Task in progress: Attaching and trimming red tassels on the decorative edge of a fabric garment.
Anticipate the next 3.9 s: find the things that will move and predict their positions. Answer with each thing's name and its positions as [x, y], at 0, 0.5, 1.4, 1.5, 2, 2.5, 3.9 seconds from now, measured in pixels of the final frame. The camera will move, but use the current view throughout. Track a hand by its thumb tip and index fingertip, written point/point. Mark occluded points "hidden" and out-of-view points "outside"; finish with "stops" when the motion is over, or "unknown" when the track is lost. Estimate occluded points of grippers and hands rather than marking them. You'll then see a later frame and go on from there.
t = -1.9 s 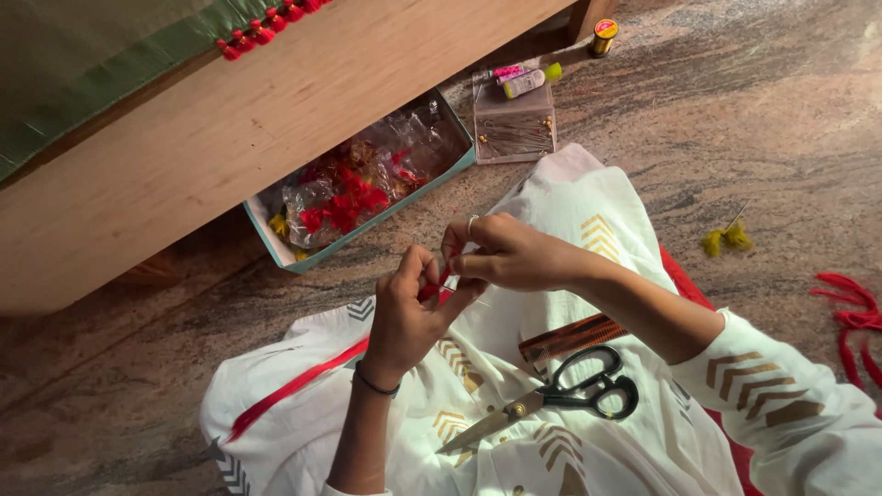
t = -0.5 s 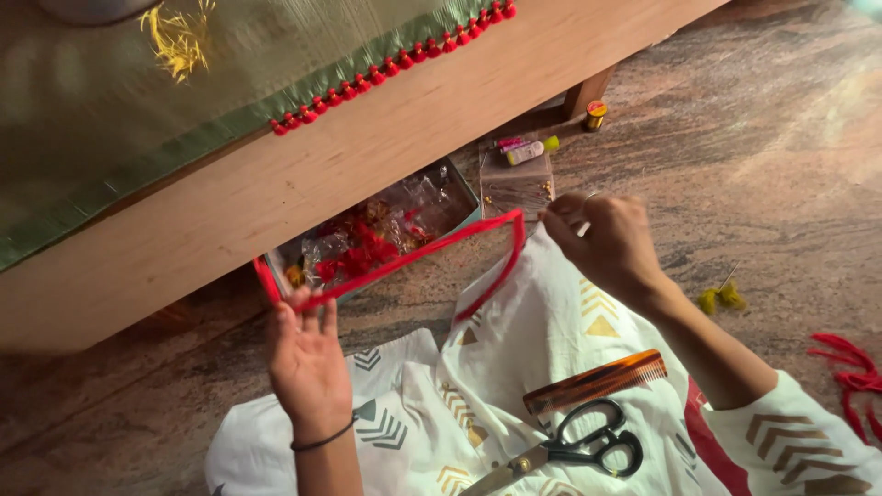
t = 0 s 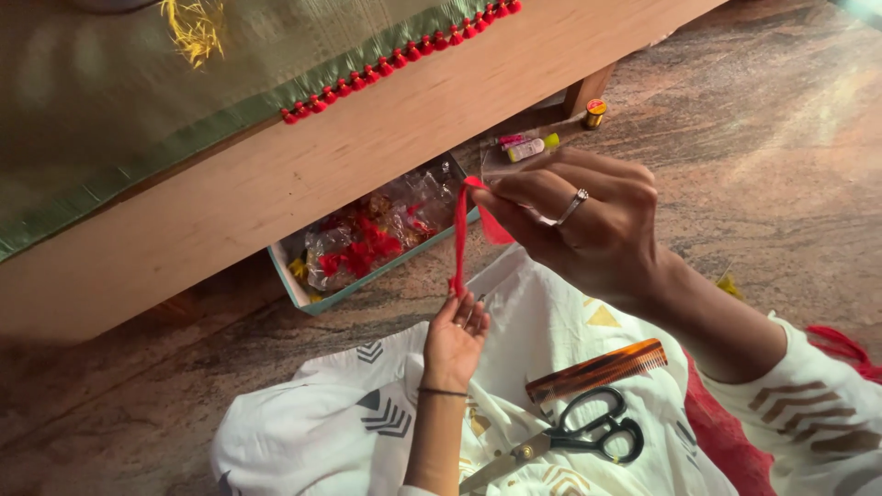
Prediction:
red silk thread bundle on a needle: [462, 220] [494, 252] [556, 243] [547, 247] [532, 241] [522, 247] [494, 229]
left hand: [452, 298]/[460, 293] [497, 276]/[506, 271] [520, 222]/[494, 184] [511, 206]/[508, 187] [499, 197]/[509, 190] [486, 201]/[486, 204] [475, 200]/[480, 185]
right hand: [480, 193]/[499, 191] [455, 219]/[479, 201] [513, 187]/[529, 174] [510, 179]/[518, 168] [512, 160]/[500, 154] [511, 149]/[502, 151] [497, 138]/[503, 137]

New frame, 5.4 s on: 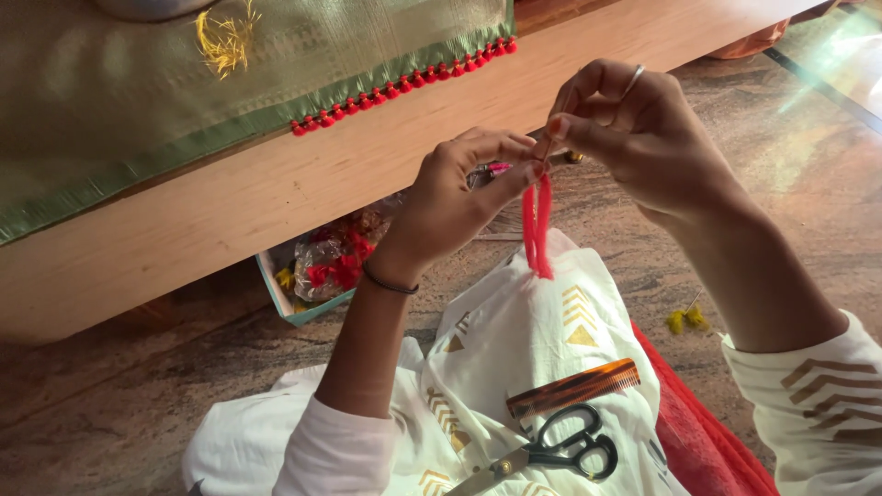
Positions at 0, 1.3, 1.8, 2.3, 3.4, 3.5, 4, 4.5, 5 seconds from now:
red silk thread bundle on a needle: [537, 220] [610, 224] [544, 321] [527, 321] [518, 311] [520, 318] [509, 323] stops
brown tortoiseshell comb: [573, 389] hidden [594, 306] [625, 237] [574, 285] [582, 243] [566, 278] [570, 288] [576, 283]
left hand: [533, 174]/[537, 161] [554, 252]/[555, 265] [476, 362]/[489, 361] [455, 360]/[462, 343] [455, 364]/[452, 347] [459, 374]/[455, 355] [451, 374]/[449, 354] stops
right hand: [556, 128]/[561, 124] [618, 365]/[614, 353] [591, 299]/[597, 284] [613, 270]/[612, 272] [584, 301]/[583, 282] [588, 279]/[590, 270] [573, 304]/[568, 279] [579, 308]/[581, 288] [596, 319]/[589, 296]

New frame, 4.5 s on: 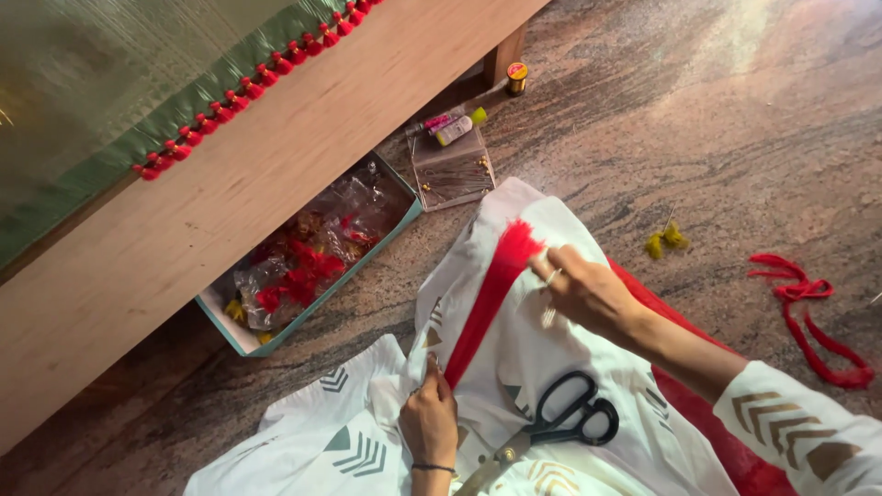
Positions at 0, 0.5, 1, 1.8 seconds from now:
brown tortoiseshell comb: [531, 262] [533, 256] [568, 245] [499, 313]
right hand: [551, 273]/[549, 251] [571, 281]/[558, 259] [598, 264]/[593, 251] [559, 312]/[537, 290]

